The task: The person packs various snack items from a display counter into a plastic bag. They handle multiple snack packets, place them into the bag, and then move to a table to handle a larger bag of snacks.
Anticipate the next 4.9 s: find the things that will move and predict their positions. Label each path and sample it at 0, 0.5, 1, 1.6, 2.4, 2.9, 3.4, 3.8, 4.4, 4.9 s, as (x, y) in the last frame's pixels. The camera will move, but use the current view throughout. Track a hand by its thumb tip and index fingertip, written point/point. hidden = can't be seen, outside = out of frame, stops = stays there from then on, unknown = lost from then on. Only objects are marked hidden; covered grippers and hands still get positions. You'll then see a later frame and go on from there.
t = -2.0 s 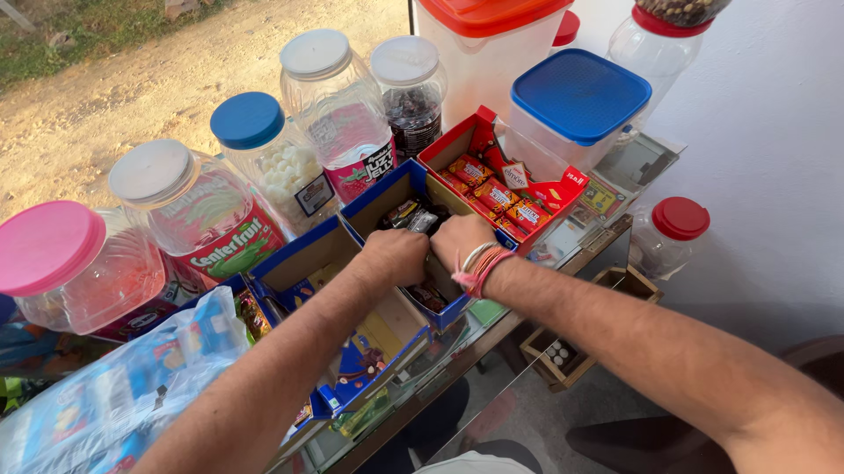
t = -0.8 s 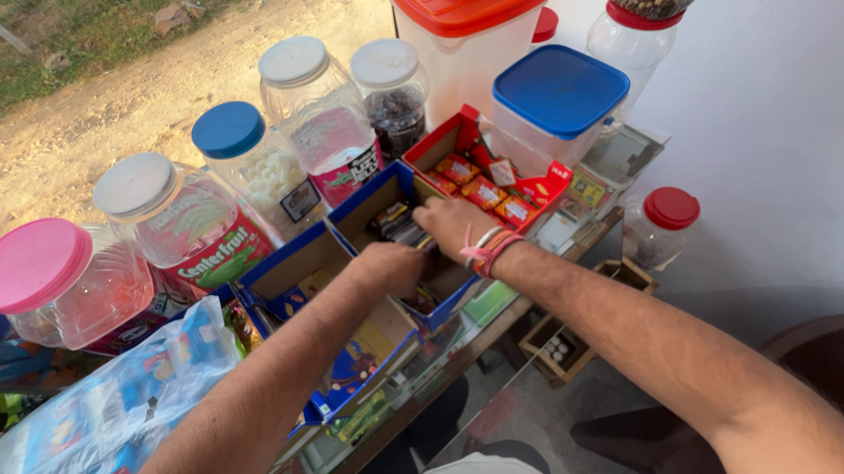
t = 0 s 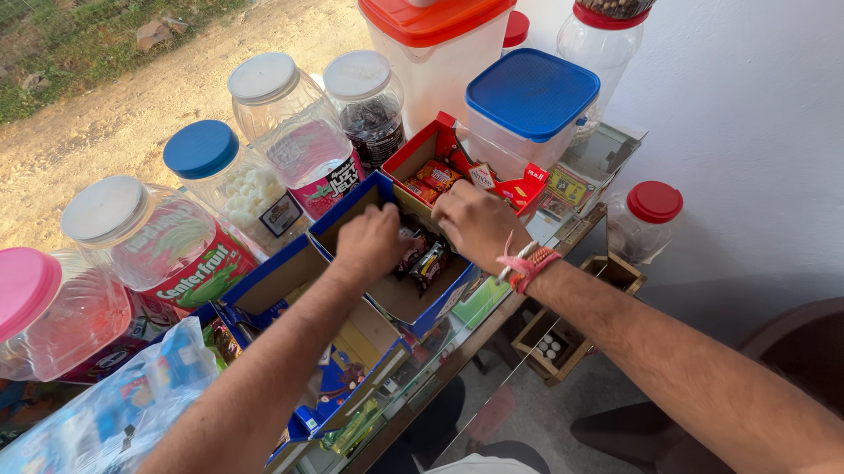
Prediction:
translucent blue and white snack bag: (112, 408) (112, 408) (112, 408) (112, 408) outside outside outside outside outside outside
bunch of dark-wrapped chocolate bars: (419, 253) (403, 250) (405, 246) (370, 261) stops
left hand: (418, 245)/(390, 219) (379, 252)/(377, 219) (370, 258)/(372, 228) (331, 270)/(318, 250) (198, 386)/(171, 368) (182, 418)/(172, 375) (150, 409)/(143, 397) (108, 410)/(110, 410) (41, 446)/(37, 442) (66, 452)/(34, 440)
right hand: (442, 224)/(441, 216) (428, 275)/(435, 262) (415, 274)/(429, 266) (365, 270)/(364, 256) (357, 286)/(356, 266) (217, 415)/(208, 381) (208, 394)/(184, 373) (147, 425)/(129, 381) (100, 422)/(110, 404) (108, 419)/(118, 401)

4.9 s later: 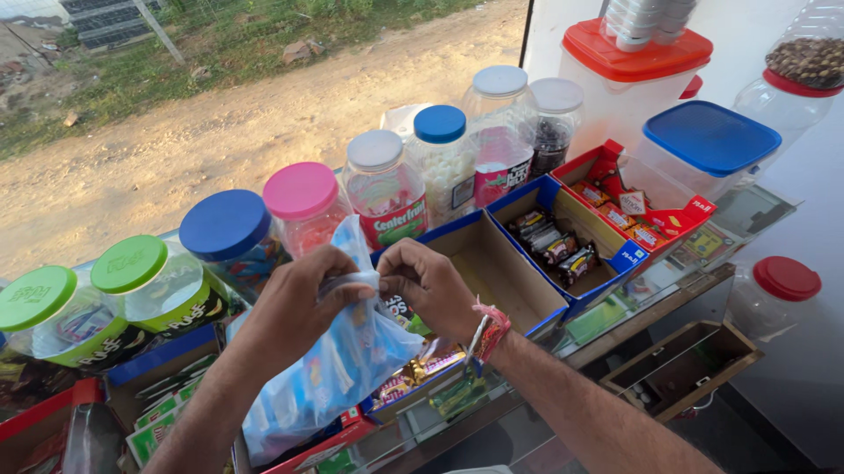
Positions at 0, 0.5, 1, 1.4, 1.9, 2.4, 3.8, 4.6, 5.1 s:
translucent blue and white snack bag: (330, 353) (334, 344) (344, 339) (337, 337) (345, 237) (383, 270) (430, 318) (359, 383) (360, 390)
left hand: (364, 292)/(345, 279) (376, 280)/(360, 277) (365, 276)/(349, 276) (365, 264)/(350, 260) (294, 159)/(271, 150) (376, 172)/(336, 195) (396, 178)/(375, 158) (383, 206)/(390, 193) (367, 222)/(368, 205)
right hand: (379, 285)/(384, 277) (391, 267)/(390, 266) (398, 262)/(397, 263) (384, 263)/(379, 268) (402, 119)/(405, 142) (404, 167)/(425, 175) (460, 175)/(441, 177) (449, 231)/(425, 215) (424, 231)/(437, 210)

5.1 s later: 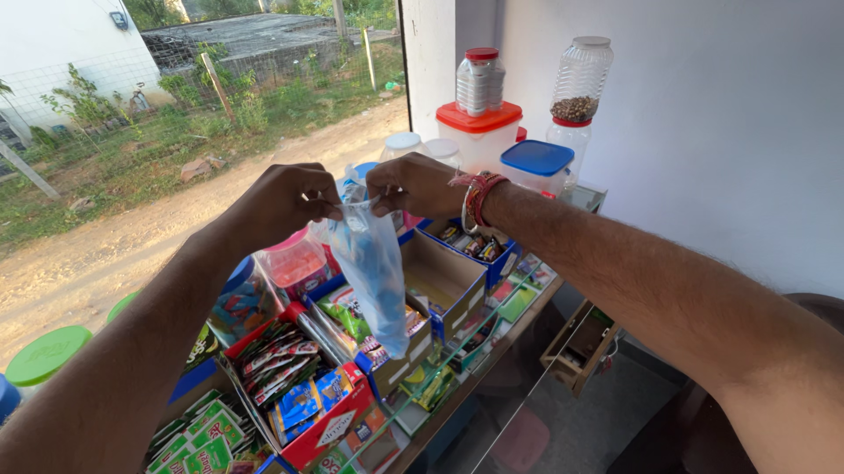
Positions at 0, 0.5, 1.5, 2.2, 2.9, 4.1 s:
translucent blue and white snack bag: (372, 267) (371, 264) (425, 273) (472, 272) (548, 304) (294, 268)
left hand: (338, 216)/(337, 205) (340, 212)/(337, 200) (406, 158)/(407, 155) (418, 198)/(415, 196) (507, 243)/(519, 244) (397, 249)/(394, 238)
right hand: (377, 214)/(381, 201) (372, 219)/(374, 211) (434, 170)/(428, 180) (526, 185)/(531, 199) (588, 240)/(599, 223) (290, 206)/(283, 204)

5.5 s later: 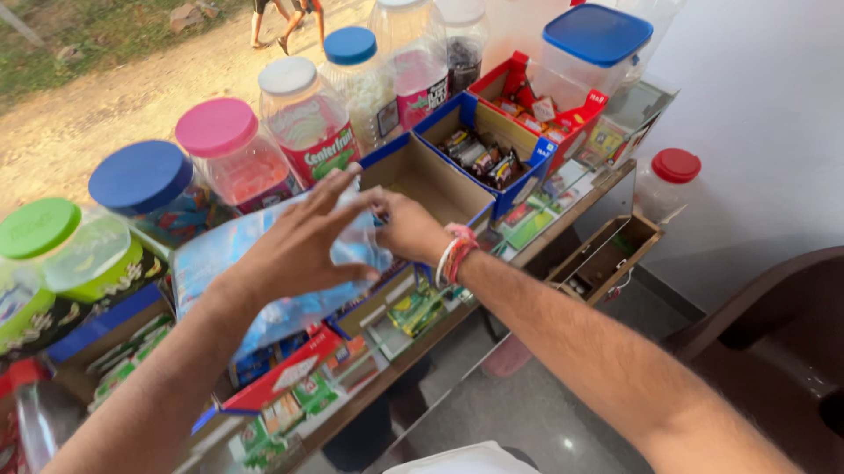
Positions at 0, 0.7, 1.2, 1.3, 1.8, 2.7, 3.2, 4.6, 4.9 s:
small blue snack packet: hidden (366, 201) (378, 202) (377, 201) (377, 197) (408, 122) (439, 134) (410, 144) (430, 148)
small blue snack packet: hidden (351, 211) (365, 210) (364, 209) (363, 209) (372, 133) (375, 126) (401, 157) (424, 160)
left hand: (371, 279)/(377, 195) (351, 268)/(323, 216) (382, 276)/(355, 195) (380, 276)/(351, 197) (371, 275)/(343, 209) (374, 165)/(365, 166) (383, 120)/(360, 127) (408, 179)/(383, 141) (423, 189)/(407, 141)
right hand: (361, 241)/(358, 202) (357, 238)/(370, 196) (371, 241)/(370, 195) (369, 242)/(371, 196) (368, 237)/(372, 192) (387, 164)/(416, 121) (444, 138)/(443, 123) (419, 132)/(417, 147) (424, 160)/(424, 161)

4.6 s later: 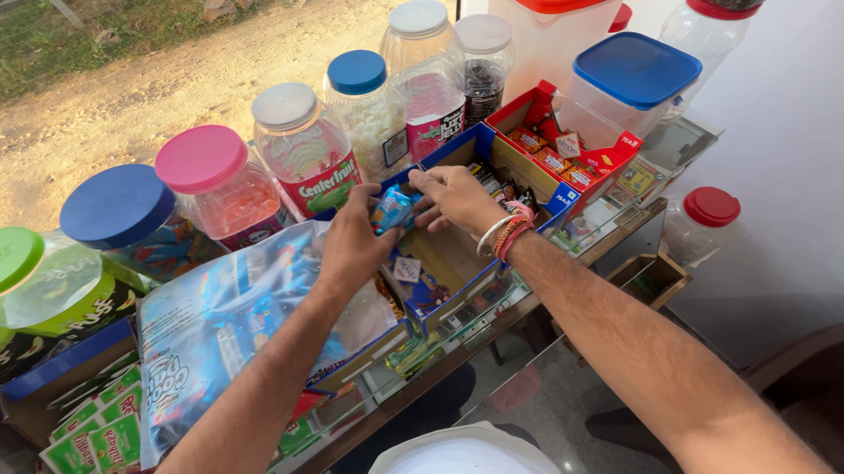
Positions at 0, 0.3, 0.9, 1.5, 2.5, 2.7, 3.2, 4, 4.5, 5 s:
translucent blue and white snack bag: (251, 329) (251, 329) (251, 329) (251, 329) (250, 335) (252, 333) (235, 344) (240, 331) stops
small blue snack packet: (400, 200) (421, 207) (418, 207) (421, 210) (387, 224) stops
small blue snack packet: (389, 213) (421, 219) (425, 216) (429, 223) (367, 264) stops
small blue snack packet: hidden hidden hidden hidden hidden hidden hidden hidden (343, 262) (393, 261)
small blue snack packet: hidden hidden hidden hidden hidden hidden hidden (322, 253) (322, 242) (348, 204)
left hand: (399, 230)/(374, 187) (416, 241)/(400, 188) (402, 231)/(404, 222) (408, 226)/(405, 217) (285, 273)/(293, 259) (281, 279)/(287, 265) (278, 286)/(291, 272) (288, 291)/(292, 274) (295, 293)/(299, 274) (328, 267)/(307, 194)
right hand: (415, 178)/(413, 190) (418, 211)/(420, 207) (429, 227)/(434, 214) (433, 254)/(434, 243) (322, 281)/(303, 256) (330, 288)/(308, 263) (319, 282)/(306, 274) (321, 278)/(335, 223) (331, 268)/(330, 223) (375, 235)/(359, 184)

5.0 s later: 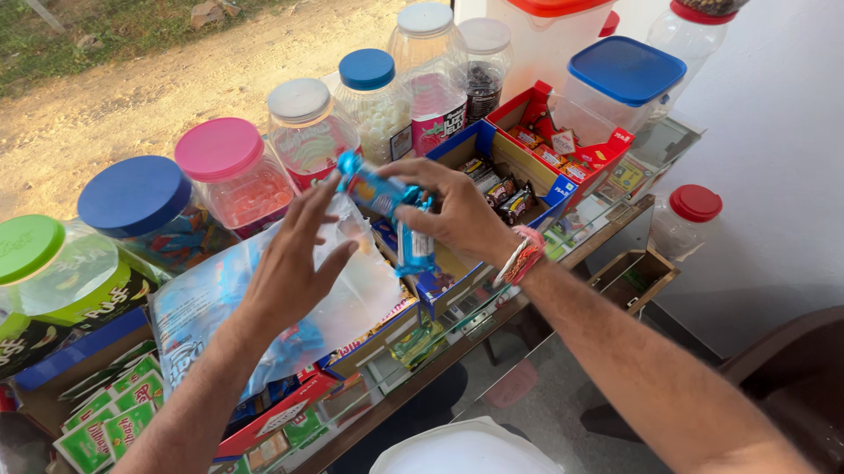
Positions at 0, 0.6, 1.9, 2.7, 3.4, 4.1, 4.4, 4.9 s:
small blue snack packet: (415, 241) (442, 220) (429, 250) (422, 240) (416, 239) (423, 241) (426, 241) (431, 242)
small blue snack packet: (374, 188) (368, 205) (360, 219) (357, 223) (356, 226) (423, 236) (438, 246) (444, 264)
left hand: (356, 247)/(338, 178) (375, 218)/(358, 205) (366, 230)/(356, 216) (363, 235)/(351, 216) (363, 238)/(351, 221) (431, 250)/(408, 231) (428, 241)/(405, 219) (410, 245)/(393, 224)
right hand: (399, 216)/(383, 170) (450, 187)/(442, 181) (449, 254)/(433, 228) (440, 226)/(436, 223) (433, 233)/(424, 224) (440, 254)/(411, 214) (462, 252)/(444, 226) (453, 241)/(455, 241)

